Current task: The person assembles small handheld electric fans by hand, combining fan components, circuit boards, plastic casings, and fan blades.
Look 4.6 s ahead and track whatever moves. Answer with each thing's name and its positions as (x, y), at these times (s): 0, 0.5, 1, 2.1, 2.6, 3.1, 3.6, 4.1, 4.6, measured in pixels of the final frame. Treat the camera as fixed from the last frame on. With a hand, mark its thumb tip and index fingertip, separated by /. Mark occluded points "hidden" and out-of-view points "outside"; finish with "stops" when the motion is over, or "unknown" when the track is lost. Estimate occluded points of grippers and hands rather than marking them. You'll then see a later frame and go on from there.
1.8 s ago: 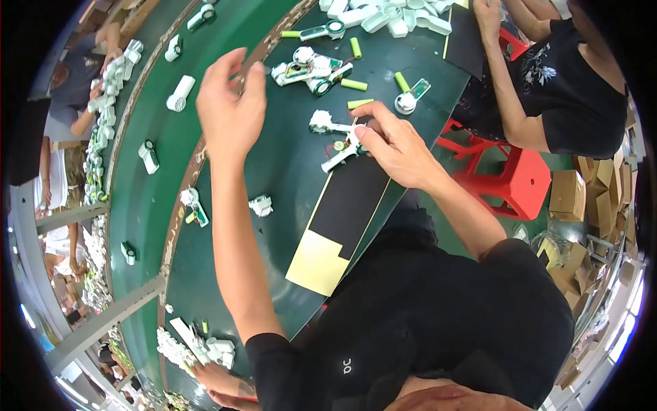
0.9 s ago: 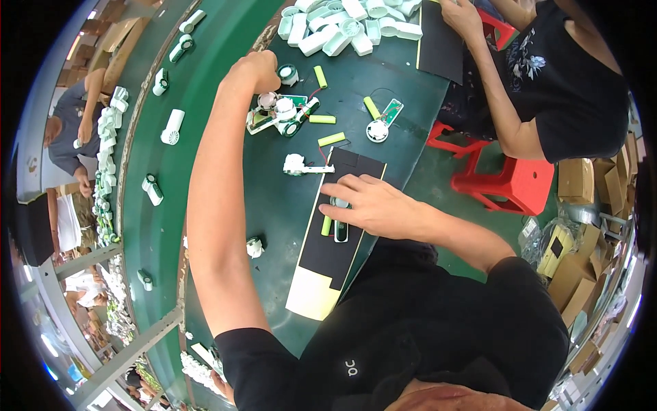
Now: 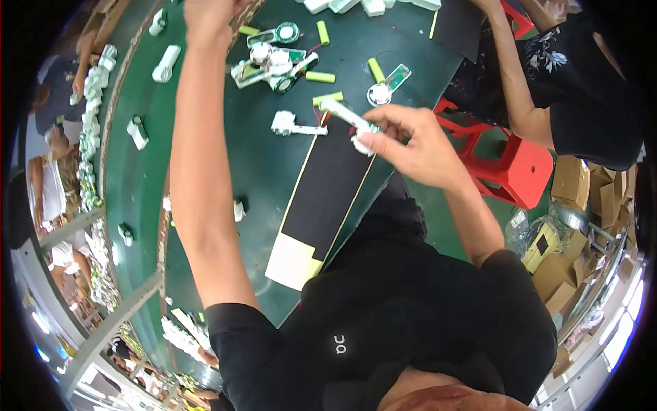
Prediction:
fan front assembly with wired battery: (351, 121) (310, 150) (253, 240) (268, 214) (274, 205) (222, 216) (244, 217) (253, 213) (264, 212)
mint fan casing with grille: (260, 35) (205, 195) (232, 222) (251, 228) (252, 223) (217, 236) (233, 230) (243, 227) (255, 226)
small black foam pad: hidden hidden hidden hidden hidden hidden hidden (328, 249) (299, 262)
left hand: outside (180, 206)/(205, 176) (204, 234)/(225, 203) (266, 246)/(234, 197) (262, 240)/(221, 201) (231, 245)/(198, 217) (247, 241)/(211, 214) (256, 240)/(217, 213) (274, 239)/(224, 216)
right hand: (361, 141)/(365, 130) (323, 165)/(325, 161) (265, 257)/(270, 242) (284, 232)/(282, 208) (289, 225)/(286, 197) (292, 197)/(285, 184) (336, 250)/(320, 246) (334, 250)/(329, 244) (303, 261)/(302, 253)

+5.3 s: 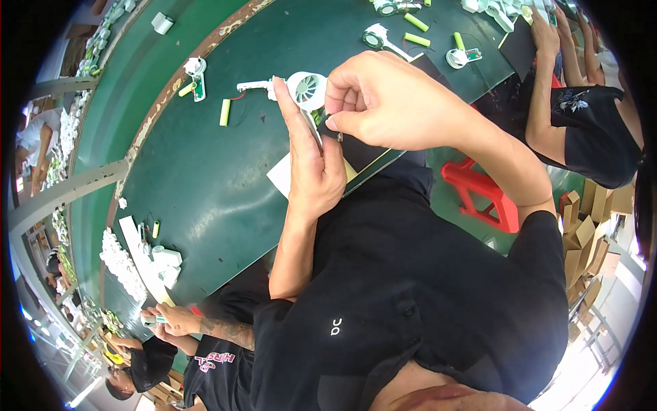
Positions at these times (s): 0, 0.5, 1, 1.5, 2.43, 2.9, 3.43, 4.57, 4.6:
fan front assembly with wired battery: hidden hidden hidden hidden (324, 77) (330, 74) (336, 74) (354, 108) (354, 109)
mint fan casing with grille: (311, 105) (299, 104) (301, 100) (298, 96) (301, 94) (305, 92) (310, 91) (327, 102) (327, 103)
small black foam pad: (327, 126) (311, 122) (311, 117) hidden hidden hidden (315, 108) hidden hidden
left hand: (327, 135)/(279, 82) (324, 138)/(266, 89) (325, 129)/(269, 88) (317, 120)/(262, 84) (313, 115)/(268, 79) (321, 111)/(280, 73) (320, 122)/(283, 74) (322, 109)/(309, 72) (321, 110)/(307, 73)
right hand: (340, 119)/(345, 112) (327, 119)/(328, 114) (331, 114)/(329, 116) (316, 113)/(313, 113) (319, 110)/(321, 104) (319, 107)/(320, 99) (329, 109)/(324, 96) (333, 141)/(330, 58) (332, 143)/(328, 62)

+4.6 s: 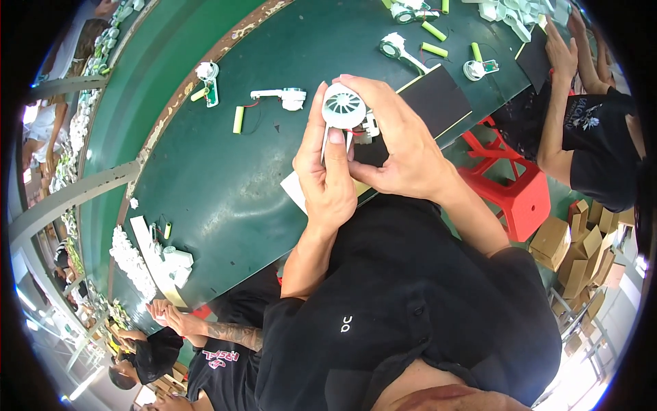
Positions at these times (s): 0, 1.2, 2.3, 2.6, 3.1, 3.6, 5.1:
fan front assembly with wired battery: (369, 126) (374, 116) (364, 112) (368, 104) (360, 100) (356, 108) (360, 118)
mint fan casing with grille: (342, 120) (344, 113) (331, 106) (327, 104) (328, 110) (321, 116) (337, 115)
left hand: (336, 127)/(322, 86) (337, 132)/(327, 88) (330, 116)/(307, 83) (343, 118)/(297, 80) (350, 126)/(300, 80) (349, 132)/(295, 82) (348, 128)/(313, 80)
right hand: (346, 159)/(344, 80) (357, 159)/(353, 70) (370, 129)/(366, 83) (373, 121)/(367, 69) (366, 116)/(362, 74) (367, 127)/(360, 87) (364, 118)/(352, 88)

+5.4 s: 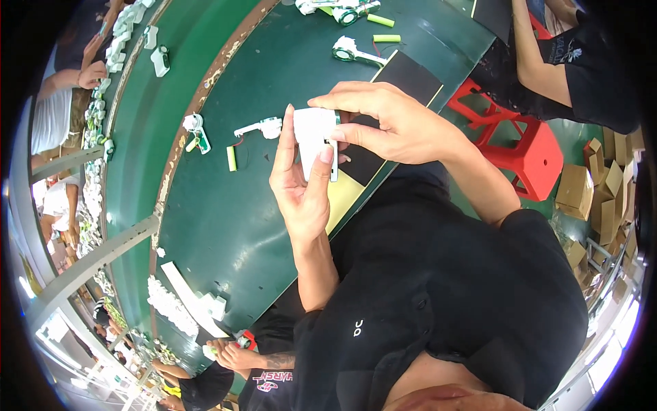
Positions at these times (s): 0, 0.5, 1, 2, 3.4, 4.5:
fan front assembly with wired battery: (333, 140) (364, 157) (369, 137) (366, 140) (149, 105) (172, 22)
mint fan casing with grille: (312, 138) (346, 143) (351, 134) (351, 137) (154, 107) (174, 22)
left hand: (326, 147)/(291, 109) (353, 151)/(342, 125) (360, 159)/(344, 130) (370, 159)/(336, 125) (151, 119)/(165, 109) outside
right hand: (334, 132)/(314, 114) (335, 96)/(334, 114) (342, 81)/(341, 101) (327, 84)/(352, 102) (410, 85)/(410, 85) (378, 56)/(368, 43)

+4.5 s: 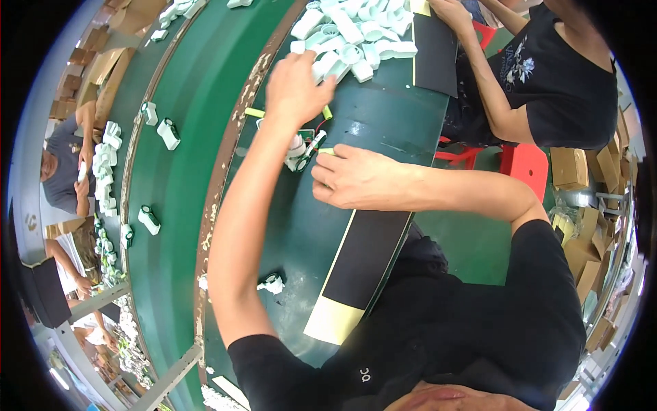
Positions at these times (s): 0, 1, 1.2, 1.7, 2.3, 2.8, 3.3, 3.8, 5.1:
fan front assembly with wired battery: hidden (358, 294) (324, 353) (299, 347) (300, 338) (299, 322) (303, 317) (290, 327) (286, 319)
mint fan casing with grille: (323, 67) (292, 269) (314, 299) (319, 310) (329, 301) (327, 294) (315, 293) (312, 292) (306, 288)
left hand: (329, 76)/(311, 56) (261, 278)/(296, 258) (281, 312)/(320, 273) (286, 312)/(316, 281) (336, 313)/(327, 280) (329, 298)/(332, 281) (331, 310)/(315, 267) (323, 302)/(317, 274) (323, 300)/(302, 267)
right hand: (341, 189)/(328, 179) (370, 274)/(336, 237) (336, 329)/(295, 312) (322, 319)/(275, 320) (303, 310)/(265, 317) (312, 283)/(270, 302) (320, 279)/(293, 295) (315, 295)/(285, 302) (311, 291)/(280, 290)

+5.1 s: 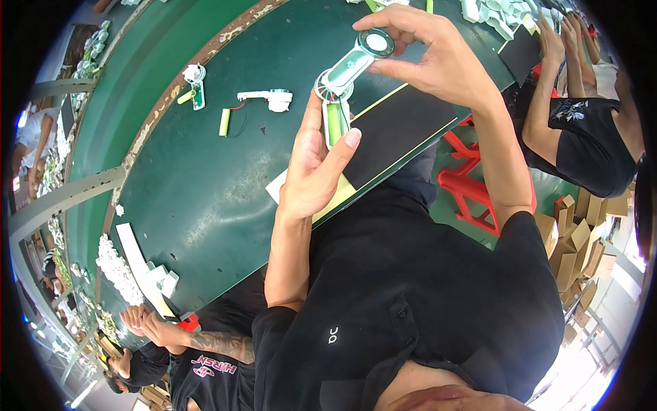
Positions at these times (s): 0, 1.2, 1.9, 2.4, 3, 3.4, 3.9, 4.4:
fan front assembly with wired battery: (356, 62) (313, 106) (322, 103) (333, 95) hidden hidden hidden hidden
mint fan casing with grille: (335, 107) (293, 113) (305, 112) (317, 107) (318, 100) (320, 100) (315, 95) (310, 101)
small black foam pad: hidden hidden (344, 140) (330, 126) (337, 130) (339, 124) (333, 125) (323, 126)
black foam sheet on yellow backing: (374, 140) (359, 157) stops
left hand: (352, 125)/(342, 86) (296, 126)/(284, 95) (314, 130)/(287, 96) (323, 132)/(293, 95) (335, 134)/(295, 91) (342, 136)/(300, 91) (340, 133)/(291, 91) (331, 137)/(287, 95)
right hand: (379, 77)/(372, 33) (351, 149)/(328, 142) (350, 144)/(354, 136) (342, 125)/(347, 117) (361, 118)/(362, 113) (351, 104)/(353, 101) (341, 110)/(339, 105) (322, 118)/(323, 115)

